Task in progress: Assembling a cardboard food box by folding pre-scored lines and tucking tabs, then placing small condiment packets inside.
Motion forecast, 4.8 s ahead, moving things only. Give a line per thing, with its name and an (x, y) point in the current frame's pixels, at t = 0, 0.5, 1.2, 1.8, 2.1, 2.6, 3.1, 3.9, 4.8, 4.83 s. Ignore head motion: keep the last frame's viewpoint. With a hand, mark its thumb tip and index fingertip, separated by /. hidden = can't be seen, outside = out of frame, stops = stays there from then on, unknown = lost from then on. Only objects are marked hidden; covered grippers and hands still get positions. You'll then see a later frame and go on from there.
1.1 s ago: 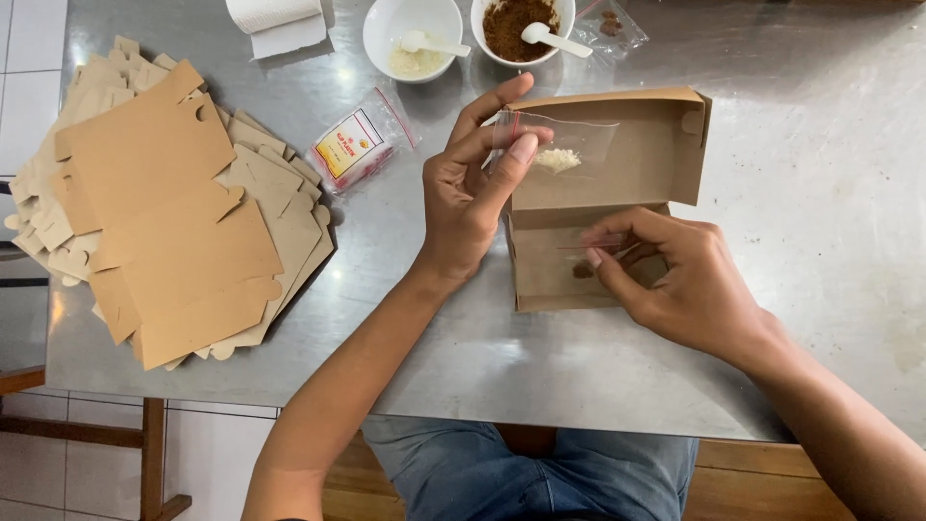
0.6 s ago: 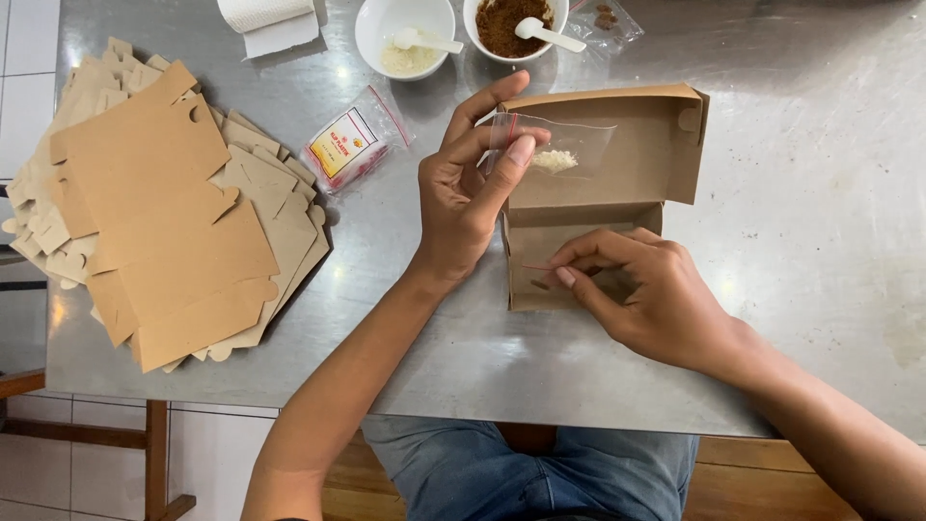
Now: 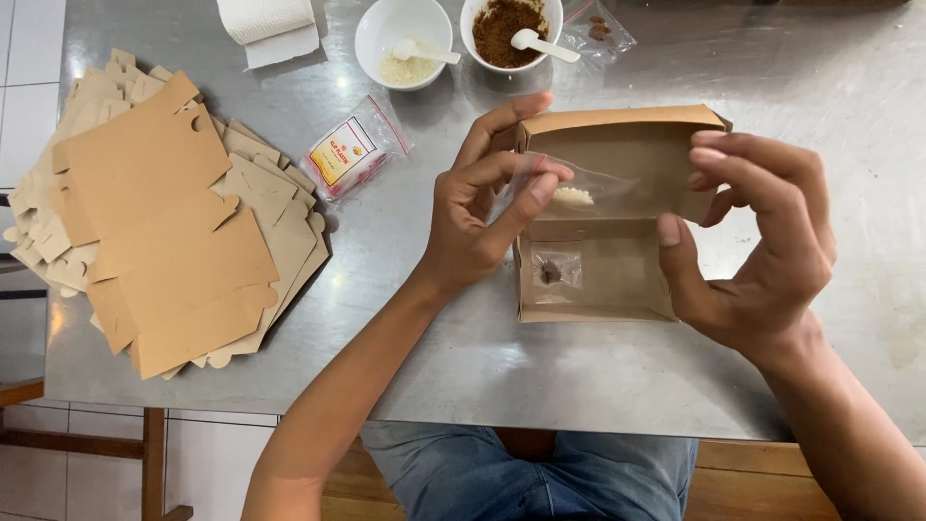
brown cardboard food box: (615, 216) (625, 227) (572, 202) (575, 209) (571, 215) (580, 216) (663, 130) (615, 106) (584, 125) (584, 126)
clear packet of brown powder: (554, 274) (554, 274) (554, 274) (554, 274) (554, 274) (554, 274) (586, 188) hidden hidden hidden
clear packet of white powder: (573, 190) (612, 211) (610, 241) (569, 268) (565, 278) (567, 276) (612, 195) hidden hidden hidden
left hand: (548, 179)/(570, 174) (545, 202)/(580, 185) (489, 164)/(521, 159) (493, 173)/(526, 170) (493, 180)/(527, 175) (501, 182)/(537, 172) (547, 208)/(527, 95) (600, 233)/(545, 126) (589, 227)/(542, 109) (590, 227)/(543, 109)
right hand: (675, 208)/(704, 159) (649, 216)/(656, 215) (600, 246)/(604, 237) (586, 254)/(578, 249) (577, 260)/(574, 253) (748, 181)/(762, 123) (766, 108)/(809, 38) (674, 195)/(767, 82) (638, 223)/(667, 139) (639, 223)/(668, 138)

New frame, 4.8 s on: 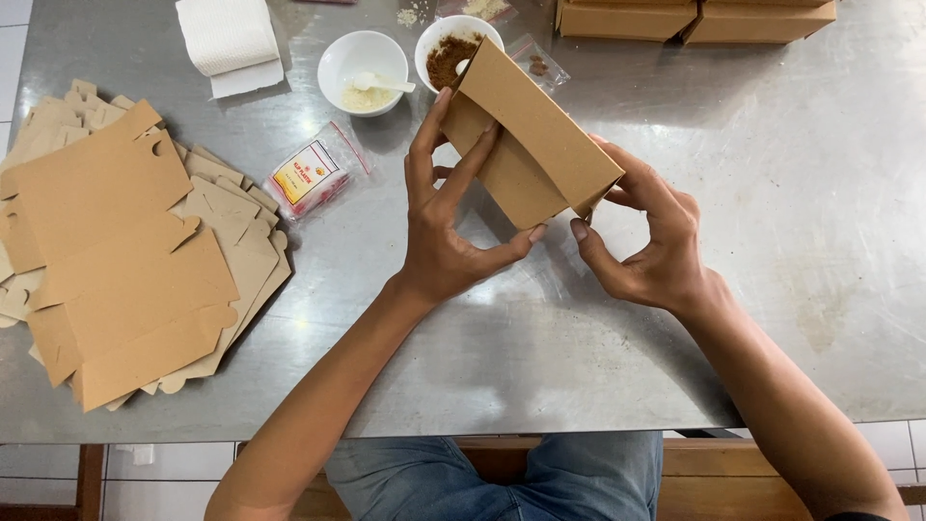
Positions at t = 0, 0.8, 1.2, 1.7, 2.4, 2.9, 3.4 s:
brown cardboard food box: (528, 137) (511, 148) (515, 169) (549, 179) (573, 191) (783, 154) (883, 22)
left hand: (541, 229)/(491, 122) (549, 234)/(456, 132) (537, 224)/(436, 104) (525, 224)/(458, 96) (548, 237)/(526, 199) (569, 278)/(563, 193) (557, 276)/(558, 201)
right hand: (583, 223)/(599, 146) (560, 234)/(569, 158) (580, 219)/(591, 133) (587, 227)/(593, 144) (612, 241)/(606, 176) (790, 217)/(809, 88) outside

